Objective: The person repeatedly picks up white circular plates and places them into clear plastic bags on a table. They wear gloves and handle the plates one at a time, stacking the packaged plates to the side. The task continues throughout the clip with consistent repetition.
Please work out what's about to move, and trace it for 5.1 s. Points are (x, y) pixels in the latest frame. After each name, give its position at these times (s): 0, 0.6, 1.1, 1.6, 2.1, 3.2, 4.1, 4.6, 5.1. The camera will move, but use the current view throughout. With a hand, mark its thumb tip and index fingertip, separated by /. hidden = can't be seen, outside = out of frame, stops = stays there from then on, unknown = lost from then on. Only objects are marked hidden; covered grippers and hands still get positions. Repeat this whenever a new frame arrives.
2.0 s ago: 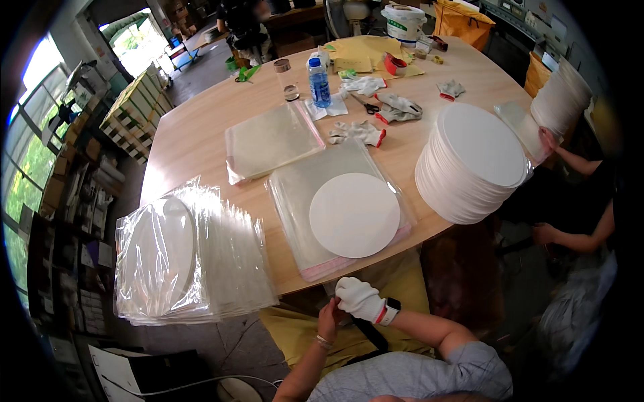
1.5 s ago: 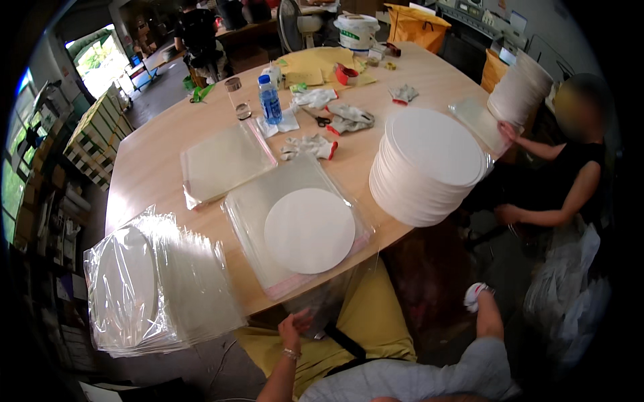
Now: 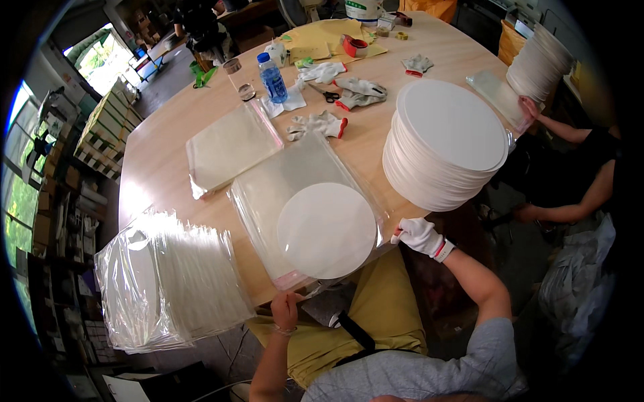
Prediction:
white round plate: (327, 230) (326, 233) (328, 235) (328, 234) (327, 233) (320, 245) (136, 286) stops
clear plastic bag: (310, 216) (309, 217) (311, 218) (310, 216) (311, 217) (306, 226) (140, 289) (135, 283) (135, 283)
left hand: (292, 292)/(298, 296) (287, 289)/(293, 294) (288, 285)/(290, 290) (291, 279)/(288, 283) (327, 281)/(312, 261) (321, 280)/(324, 280) (146, 308)/(133, 289) (157, 372)/(144, 354) (293, 310)/(289, 291)
right hand: (400, 232)/(400, 232) (398, 233)/(399, 235) (390, 227)/(397, 229) (390, 228)/(397, 230) (367, 254)/(365, 231) (381, 249)/(389, 226) (173, 279)/(170, 272) (495, 179)/(494, 165) (497, 159)/(493, 153)

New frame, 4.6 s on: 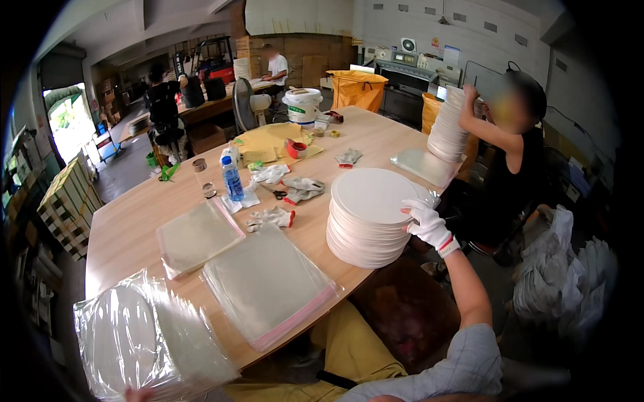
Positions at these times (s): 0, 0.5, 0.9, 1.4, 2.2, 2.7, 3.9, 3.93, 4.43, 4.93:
white round plate: (375, 195) (371, 190) (354, 249) (268, 294) (337, 324) (308, 305) (283, 283) stops
clear plastic bag: (270, 284) (270, 284) (270, 284) (270, 284) (252, 282) (260, 287) (270, 288) (270, 288) (268, 288) (276, 282)
left hand: outside/(143, 391) (274, 351)/(266, 338) (326, 274)/(322, 261) (243, 315)/(231, 308) (266, 306)/(266, 305) (253, 314)/(253, 316) (311, 345)/(310, 339) (305, 348)/(304, 342) (282, 360)/(292, 355) (277, 361)/(292, 357)
right hand: (411, 224)/(406, 214) (409, 210)/(404, 206) (388, 290)/(387, 283) (306, 284)/(302, 270) (381, 314)/(375, 313) (349, 316)/(346, 313) (324, 311)/(315, 308) (325, 313)/(316, 310) (291, 359)/(294, 356) (424, 305)/(423, 291)

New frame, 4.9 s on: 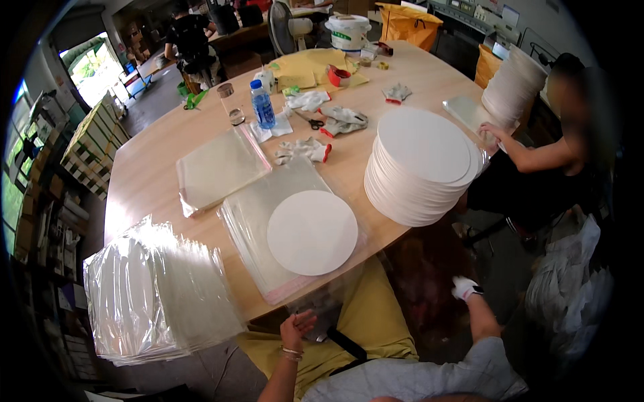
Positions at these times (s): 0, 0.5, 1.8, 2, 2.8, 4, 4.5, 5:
white round plate: (312, 232) (312, 232) (315, 248) (317, 251) (325, 258) (121, 295) stops
clear plastic bag: (300, 233) (295, 234) (296, 234) (297, 237) (305, 244) (122, 300) stops
white round plate: (424, 146) (424, 146) (424, 146) (424, 146) (424, 146) (424, 146) (421, 144) (415, 192)
left hand: (290, 314)/(305, 311) (286, 318)/(281, 306) (277, 292)/(269, 291) (273, 303)/(263, 296) (318, 297)/(319, 295) (133, 319)/(120, 303) (162, 367)/(153, 354) (374, 236)/(380, 220)
right hand: (450, 277)/(453, 261) (374, 261)/(373, 259) (371, 242)/(380, 242) (383, 246)/(389, 251) (377, 263)/(381, 260) (232, 278)/(223, 279) (454, 185)/(451, 174) (443, 234)/(445, 236)

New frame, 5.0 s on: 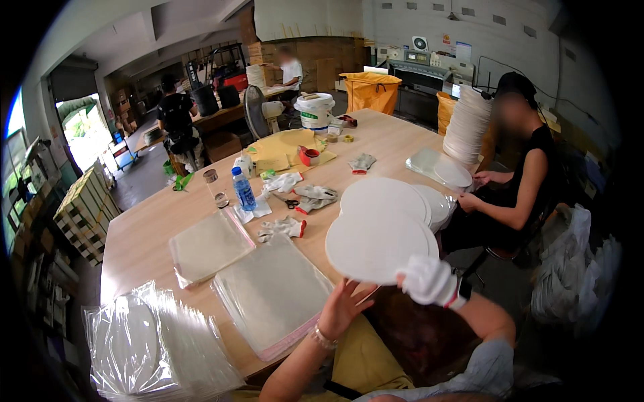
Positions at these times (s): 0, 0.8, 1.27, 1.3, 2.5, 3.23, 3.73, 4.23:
white round plate: (377, 247) (280, 301) (356, 311) (355, 319) (314, 316) (296, 300) stops
clear plastic bag: (274, 294) (274, 294) (274, 294) (274, 294) (282, 306) (275, 303) (274, 305) (282, 300)
left hand: (348, 289)/(354, 276) (256, 319)/(247, 311) (281, 323)/(280, 323) (281, 322)/(279, 322) (333, 346)/(331, 341) (297, 366)/(308, 366) (295, 373)/(307, 371) (287, 375)/(300, 373)
right hand: (411, 278)/(412, 279) (326, 293)/(324, 287) (403, 310)/(394, 305) (401, 316)/(392, 312) (348, 334)/(346, 330) (353, 319)/(348, 318) (307, 367)/(307, 363) (461, 308)/(461, 305)

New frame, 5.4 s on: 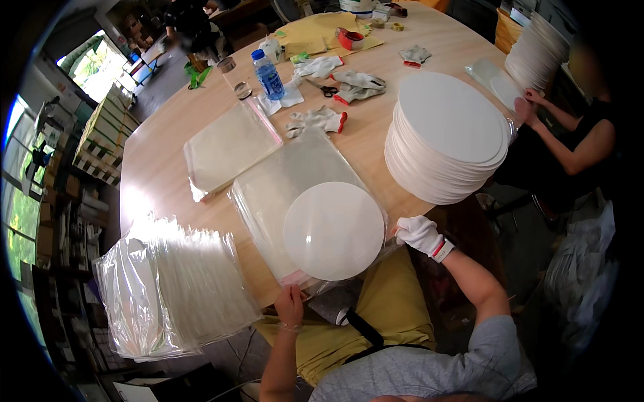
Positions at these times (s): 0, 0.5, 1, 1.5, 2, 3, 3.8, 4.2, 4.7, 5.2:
white round plate: (333, 230) (334, 230) (331, 233) (345, 243) (328, 264) (135, 295) stops
clear plastic bag: (314, 211) (315, 212) (313, 212) (324, 223) (319, 247) (137, 295) stops
white round plate: (450, 117) (450, 117) (450, 117) (450, 117) (450, 117) (450, 117) (453, 109) (422, 189) (315, 213) (422, 212)
left hand: (296, 286)/(301, 292) (299, 274)/(297, 281) (323, 285)/(308, 269) (336, 288)/(340, 286) (318, 328)/(314, 324) (142, 319)/(125, 301) (356, 254)/(356, 243) (387, 226)/(382, 206) (284, 244)/(274, 230) (331, 262)/(330, 250)
right hand: (395, 230)/(401, 233) (395, 226)/(404, 230) (397, 241)/(400, 233) (404, 256)/(405, 262) (375, 282)/(375, 256) (343, 228)/(337, 224) (495, 154)/(493, 150) (466, 242)/(471, 235) (368, 214)/(363, 197) (464, 241)/(460, 225)

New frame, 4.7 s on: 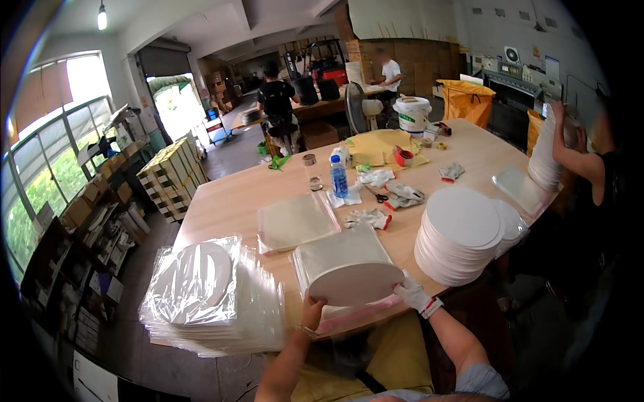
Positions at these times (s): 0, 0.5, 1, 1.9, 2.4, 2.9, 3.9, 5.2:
white round plate: (356, 284) (436, 289) (398, 342) (381, 306) (361, 284) stops
clear plastic bag: (340, 256) (340, 256) (342, 273) (341, 276) (346, 280) (343, 273) (355, 273) (376, 253)
left hand: (327, 299)/(322, 287) (359, 324)/(361, 315) (355, 321)/(356, 316) (369, 318)/(366, 311) (376, 342)/(378, 338) (339, 345)/(351, 348) (331, 351)/(345, 353) (327, 344)/(329, 344)
right hand: (397, 288)/(395, 276) (469, 310)/(467, 299) (440, 342)/(435, 343) (412, 329)/(410, 327) (384, 319)/(380, 321) (408, 310)/(407, 313) (509, 331)/(512, 327) (416, 314)/(417, 311)

